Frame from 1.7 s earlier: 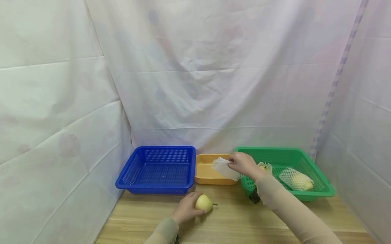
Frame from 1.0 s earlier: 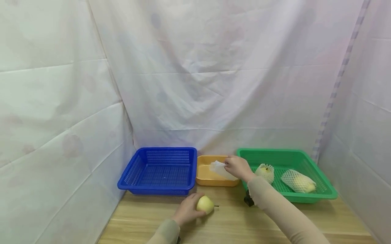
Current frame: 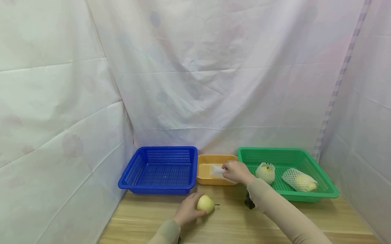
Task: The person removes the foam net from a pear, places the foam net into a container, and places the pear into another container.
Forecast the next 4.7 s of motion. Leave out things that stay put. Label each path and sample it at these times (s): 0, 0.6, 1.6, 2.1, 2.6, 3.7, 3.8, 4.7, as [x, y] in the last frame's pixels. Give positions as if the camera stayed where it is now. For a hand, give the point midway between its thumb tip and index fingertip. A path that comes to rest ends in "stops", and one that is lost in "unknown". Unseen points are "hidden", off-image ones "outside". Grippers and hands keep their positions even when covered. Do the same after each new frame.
right hand: [223, 173] [226, 167] [228, 170] [226, 177] [225, 178] [217, 180] [217, 181] [222, 174]

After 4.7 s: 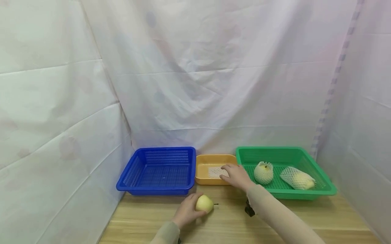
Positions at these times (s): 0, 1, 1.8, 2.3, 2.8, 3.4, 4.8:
left hand: [204, 204] [204, 205] [204, 205] [205, 206] [208, 208] [208, 210] [214, 208]
right hand: [221, 174] [242, 184] [247, 193] stops

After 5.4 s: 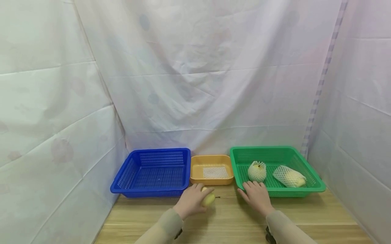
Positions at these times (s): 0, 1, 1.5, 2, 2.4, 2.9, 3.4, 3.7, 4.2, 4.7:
bare yellow pear: [207, 197] [205, 187] [202, 180] [199, 174] [196, 168] [193, 165] [192, 163] [191, 162] [188, 159] [185, 157]
left hand: [210, 201] [208, 191] [206, 184] [202, 177] [199, 171] [196, 167] [195, 165] [193, 164] [191, 160] [187, 158]

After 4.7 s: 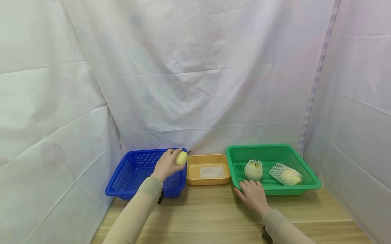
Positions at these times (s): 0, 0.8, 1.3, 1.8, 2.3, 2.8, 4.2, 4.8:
bare yellow pear: [180, 158] [173, 162] [171, 165] [172, 167] [173, 171] [173, 174] [174, 178] [174, 180]
left hand: [183, 159] [174, 163] [173, 166] [172, 169] [174, 172] [174, 175] [175, 181] [175, 182]

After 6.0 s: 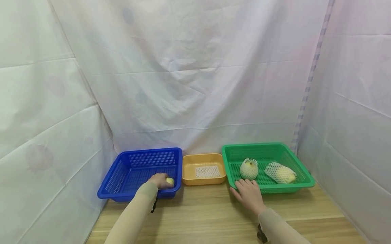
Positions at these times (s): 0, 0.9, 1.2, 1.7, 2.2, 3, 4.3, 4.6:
left hand: [169, 185] [169, 184] [169, 185] [168, 183] [167, 178] [176, 189] [176, 193] [176, 193]

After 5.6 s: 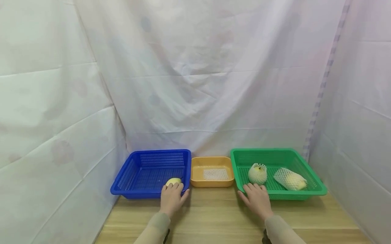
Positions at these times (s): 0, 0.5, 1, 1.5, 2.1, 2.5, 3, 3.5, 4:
right hand: [241, 192] [242, 194] [242, 194] [241, 189] [248, 171] [253, 165] [253, 167] [254, 171] [255, 172]

